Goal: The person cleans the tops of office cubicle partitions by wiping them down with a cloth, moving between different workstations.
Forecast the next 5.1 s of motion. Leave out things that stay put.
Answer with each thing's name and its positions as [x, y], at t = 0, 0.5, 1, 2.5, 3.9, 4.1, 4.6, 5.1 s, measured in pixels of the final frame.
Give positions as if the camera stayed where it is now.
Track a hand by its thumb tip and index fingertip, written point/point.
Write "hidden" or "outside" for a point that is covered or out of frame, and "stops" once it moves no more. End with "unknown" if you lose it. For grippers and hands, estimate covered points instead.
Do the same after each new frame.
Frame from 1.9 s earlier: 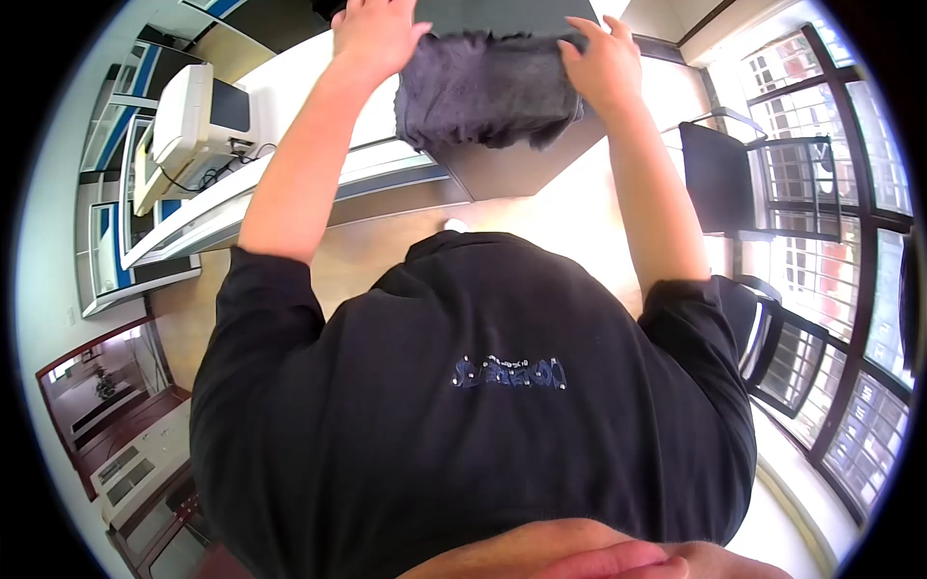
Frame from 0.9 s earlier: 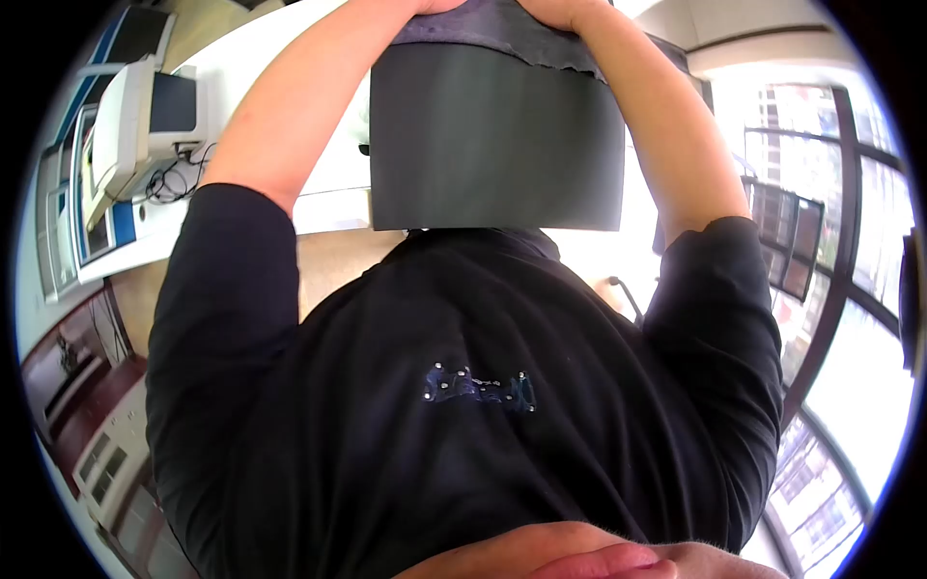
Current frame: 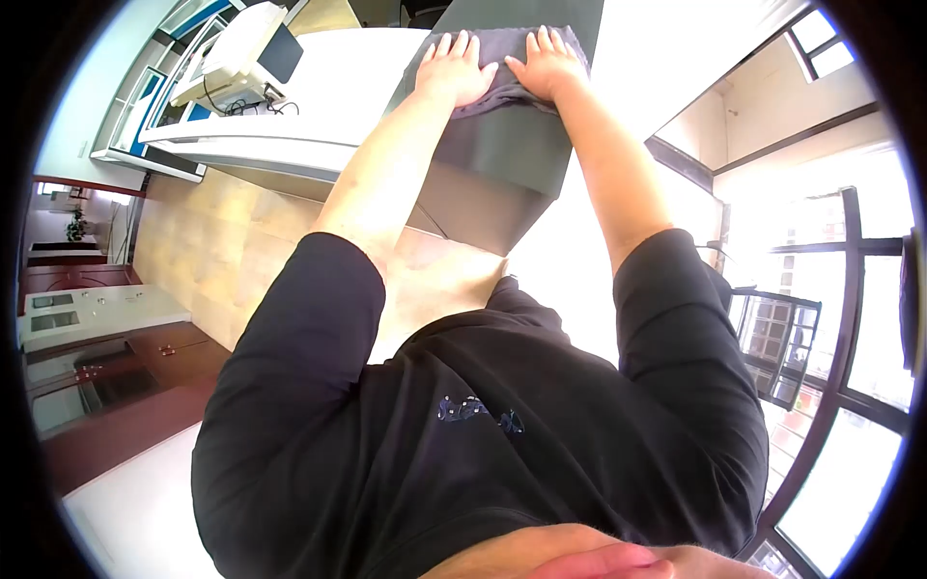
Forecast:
dark gray cleaning cloth: [501, 65] [480, 127] [509, 108] [533, 16] outside outside outside outside
left hand: [493, 63]/[473, 33] [473, 133]/[443, 98] [505, 96]/[471, 65] [534, 12]/outside outside unknown
right hand: [509, 57]/[533, 29] [489, 132]/[514, 92] [520, 94]/[547, 68] [533, 4]/outside outside outside outside unknown

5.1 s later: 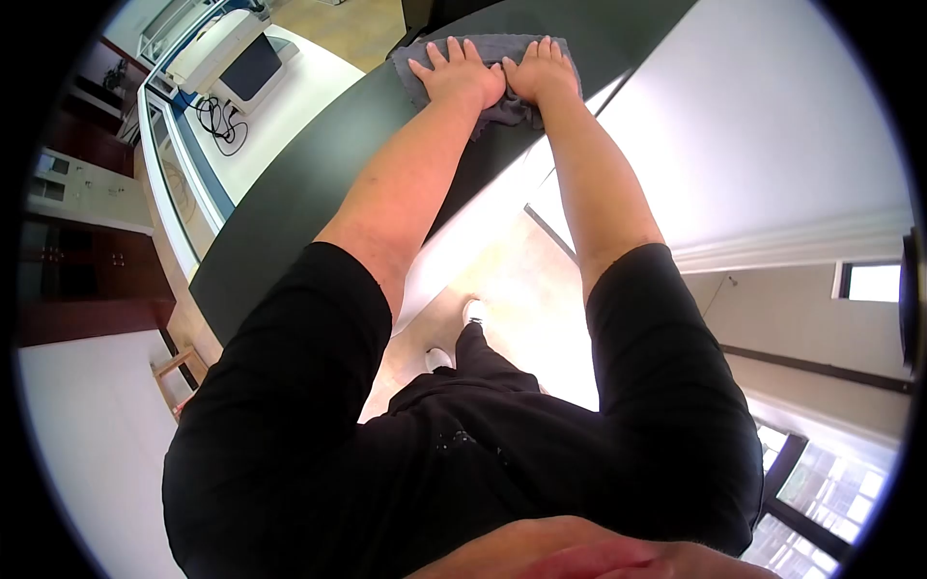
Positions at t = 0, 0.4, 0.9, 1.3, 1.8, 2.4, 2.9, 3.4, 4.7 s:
dark gray cleaning cloth: [492, 88] [498, 125] [512, 110] [539, 60] [573, 18] [559, 30] [319, 147] [240, 248] [446, 48]

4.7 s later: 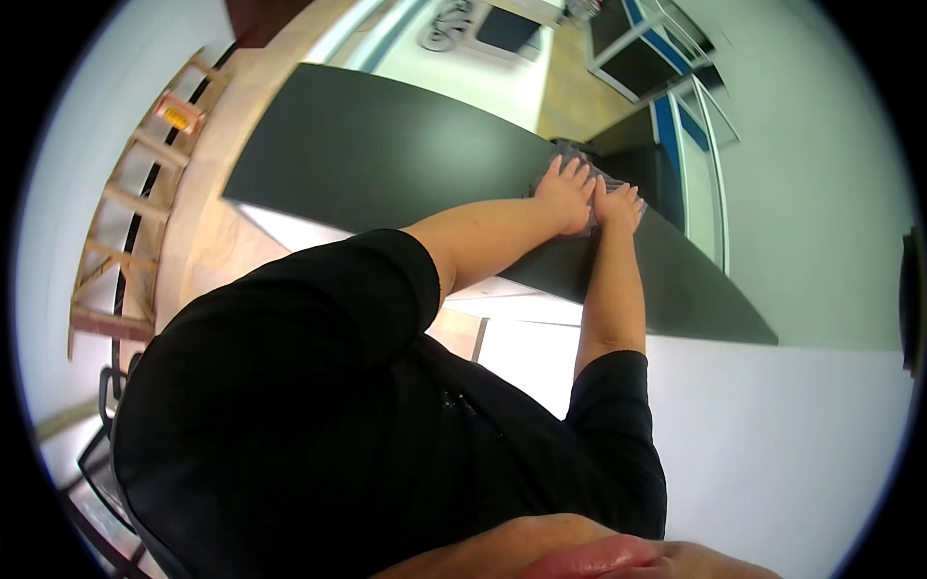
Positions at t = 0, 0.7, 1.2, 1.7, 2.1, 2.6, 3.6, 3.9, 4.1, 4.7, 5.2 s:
dark gray cleaning cloth: [594, 191] [281, 157] [301, 89] [307, 77] [335, 75] [355, 46] outside outside outside outside outside
left hand: [589, 209]/[592, 177] [263, 152]/[253, 121] [296, 105]/[297, 98] [302, 66]/[326, 80] [353, 96]/[362, 104] [370, 70]/[368, 72] [411, 1]/[410, 1] outside outside outside outside
right hand: [599, 177]/[631, 184] [273, 108]/[323, 77] [295, 69]/[329, 44] [308, 41]/[341, 15] [323, 31]/[349, 6] [351, 11]/outside outside outside outside outside outside

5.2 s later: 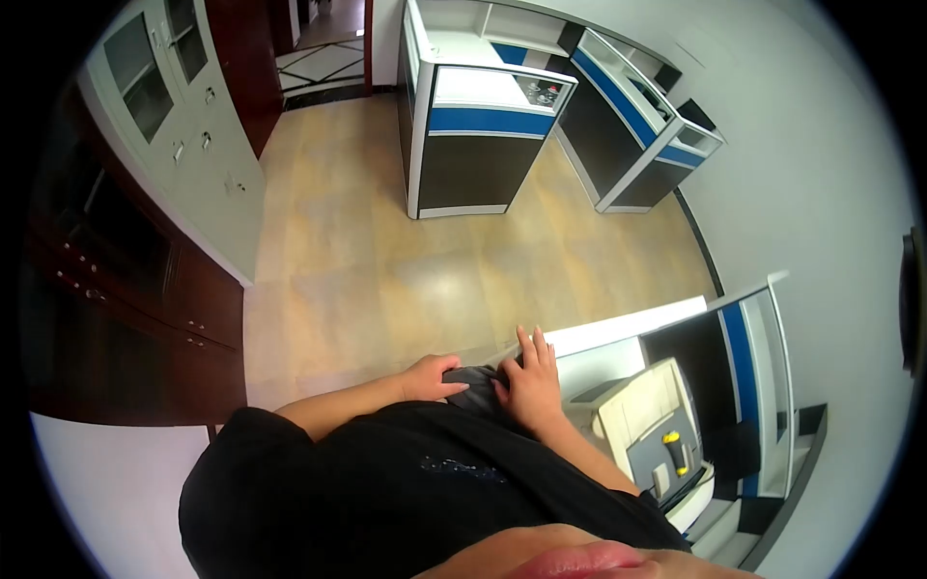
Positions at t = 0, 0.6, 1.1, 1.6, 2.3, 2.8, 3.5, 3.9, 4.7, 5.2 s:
dark gray cleaning cloth: [478, 386] [422, 211] [450, 171] [460, 172] [472, 74] [449, 64] [454, 67] [514, 74] [540, 79] [483, 70]
left hand: [464, 389]/[459, 374] [398, 221]/[398, 210] [420, 163]/[423, 159] [414, 169]/[410, 172] [432, 60]/[429, 63] [428, 45]/[419, 36] [451, 71]/[449, 59] [515, 76]/[513, 66] [537, 81]/[534, 73] [477, 73]/[479, 62]
right hand: [499, 384]/[508, 366] [449, 213]/[458, 208] [475, 178]/[487, 181] [495, 181]/[484, 184] [507, 73]/[501, 72] [466, 51]/[478, 44] [460, 75]/[459, 64] [517, 81]/[517, 71] [544, 84]/[546, 76] [490, 77]/[492, 68]

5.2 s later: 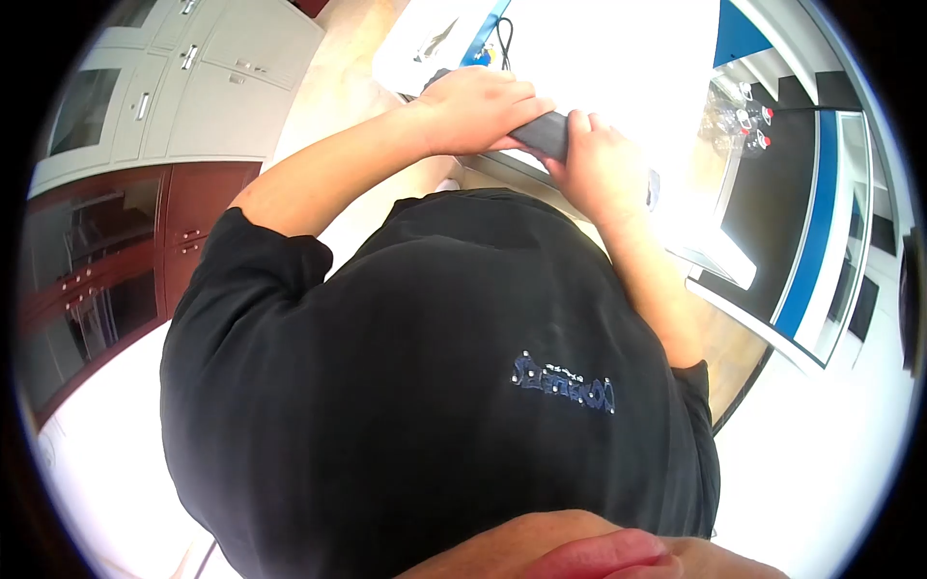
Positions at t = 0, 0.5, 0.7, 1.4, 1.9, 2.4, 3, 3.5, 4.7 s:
dark gray cleaning cloth: [545, 133] [451, 96] [442, 91] [427, 79] [450, 51] [477, 48] [486, 8] outside hidden
left hand: [517, 139]/[549, 104] [419, 103]/[463, 65] [417, 96]/[460, 64] [394, 83]/[442, 46] [443, 46]/[479, 30] [458, 47]/[497, 29] [470, 1]/outside outside unknown
right hand: [555, 159]/[580, 133] [457, 117]/[488, 91] [440, 112]/[486, 89] [413, 107]/[475, 88] [428, 60]/[457, 69] [459, 56]/[483, 66] [473, 12]/[517, 10] outside unknown

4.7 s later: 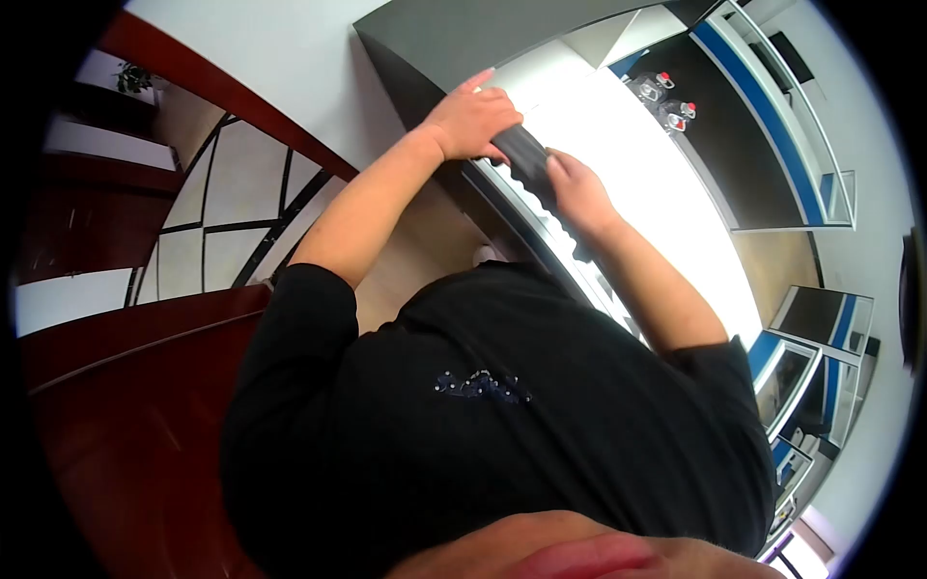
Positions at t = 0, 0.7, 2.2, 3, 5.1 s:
dark gray cleaning cloth: [527, 162] [528, 149] [361, 182] [464, 34] [591, 0]
left hand: [506, 158]/[516, 122] [477, 127]/[485, 104] [337, 165]/[340, 157] [463, 19]/[469, 8] outside
right hand: [550, 160]/[543, 159] [555, 119]/[554, 126] [410, 179]/[414, 161] [467, 33]/[484, 14] outside

